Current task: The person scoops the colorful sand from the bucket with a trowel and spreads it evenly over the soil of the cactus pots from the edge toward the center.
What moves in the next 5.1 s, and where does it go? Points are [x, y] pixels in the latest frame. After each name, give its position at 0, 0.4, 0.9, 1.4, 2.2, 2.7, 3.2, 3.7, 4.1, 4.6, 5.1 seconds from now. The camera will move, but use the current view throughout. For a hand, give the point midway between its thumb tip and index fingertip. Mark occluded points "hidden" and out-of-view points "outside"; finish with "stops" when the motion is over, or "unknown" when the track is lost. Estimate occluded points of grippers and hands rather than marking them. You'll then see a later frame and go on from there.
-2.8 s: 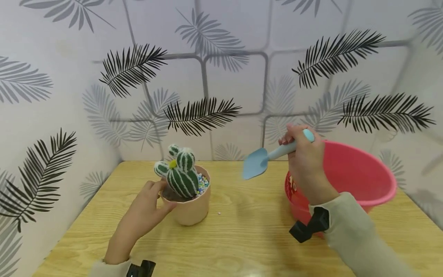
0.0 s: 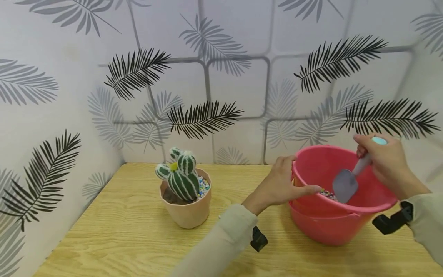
light blue trowel: [354, 174] [359, 179] [358, 185] [357, 192] [338, 192] [334, 190] [341, 178] [344, 178] [344, 175] [348, 171] [351, 171]
right hand: [346, 140] [345, 150] [340, 155] [337, 160] [334, 158] [348, 154] [372, 150] [379, 151] [380, 151] [388, 153] [391, 154]

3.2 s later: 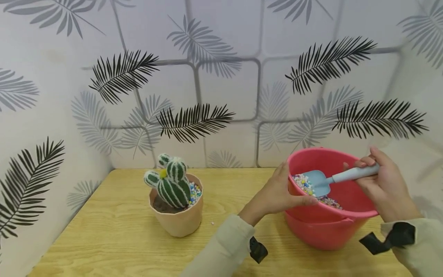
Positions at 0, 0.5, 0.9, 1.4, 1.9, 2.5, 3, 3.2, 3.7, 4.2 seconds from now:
light blue trowel: [332, 179] [335, 179] [336, 175] [340, 172] [342, 172] [339, 176] [340, 171] [338, 174] [326, 180] [320, 181]
right hand: [363, 151] [369, 152] [371, 152] [378, 153] [381, 155] [374, 154] [380, 153] [373, 152] [327, 151] [337, 147]

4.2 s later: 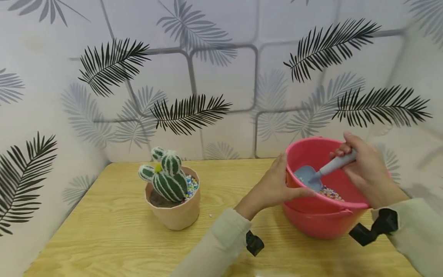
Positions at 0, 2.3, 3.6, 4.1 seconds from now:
light blue trowel: [320, 173] [352, 154] [312, 153] [298, 152]
left hand: [299, 166] [297, 166] [256, 164] [242, 163]
right hand: [337, 137] [405, 148] [362, 143] [345, 141]

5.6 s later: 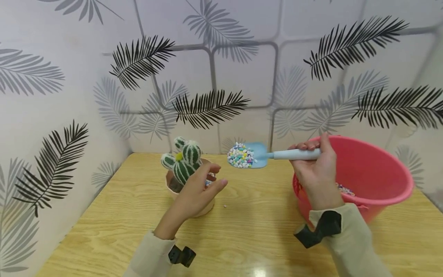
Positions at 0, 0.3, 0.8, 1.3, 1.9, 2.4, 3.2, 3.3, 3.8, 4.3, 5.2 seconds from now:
light blue trowel: [271, 155] [267, 157] [260, 162] [254, 167] [248, 172] [246, 175] [241, 179] stops
left hand: [225, 171] [221, 178] [210, 183] [196, 188] [179, 183] [173, 176] [181, 177] [180, 177] [180, 179] [179, 181] [186, 183]
right hand: [314, 138] [309, 141] [301, 144] [294, 148] [287, 154] [284, 156] [278, 158] stops

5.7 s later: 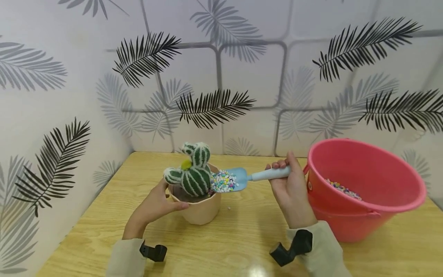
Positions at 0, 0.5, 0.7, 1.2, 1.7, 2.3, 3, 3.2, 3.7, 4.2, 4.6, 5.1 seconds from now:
light blue trowel: [251, 178] [248, 176] [247, 174] [247, 171] [246, 170] [247, 169] [248, 168] [248, 168] [245, 169] [248, 167] [245, 169] [249, 166]
right hand: [285, 154] [278, 151] [277, 148] [276, 144] [275, 143] [274, 139] [274, 138] [274, 138] [271, 140] [273, 136] [267, 138] [271, 136]

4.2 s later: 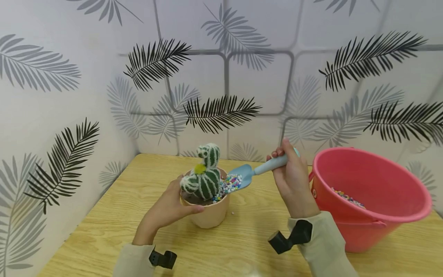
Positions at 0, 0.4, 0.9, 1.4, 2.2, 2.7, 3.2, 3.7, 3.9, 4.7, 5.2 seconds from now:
light blue trowel: [255, 172] [252, 173] [256, 171] [247, 169] [245, 170] [244, 168] [248, 167] [257, 164] [260, 164] [277, 166] [289, 167]
left hand: [201, 185] [202, 185] [198, 184] [197, 184] [200, 184] [197, 184] [194, 187] [189, 189] [190, 190] [195, 206] [206, 210]
right hand: [280, 142] [274, 144] [278, 141] [265, 141] [263, 143] [261, 141] [266, 140] [276, 136] [281, 136] [298, 135] [312, 137]

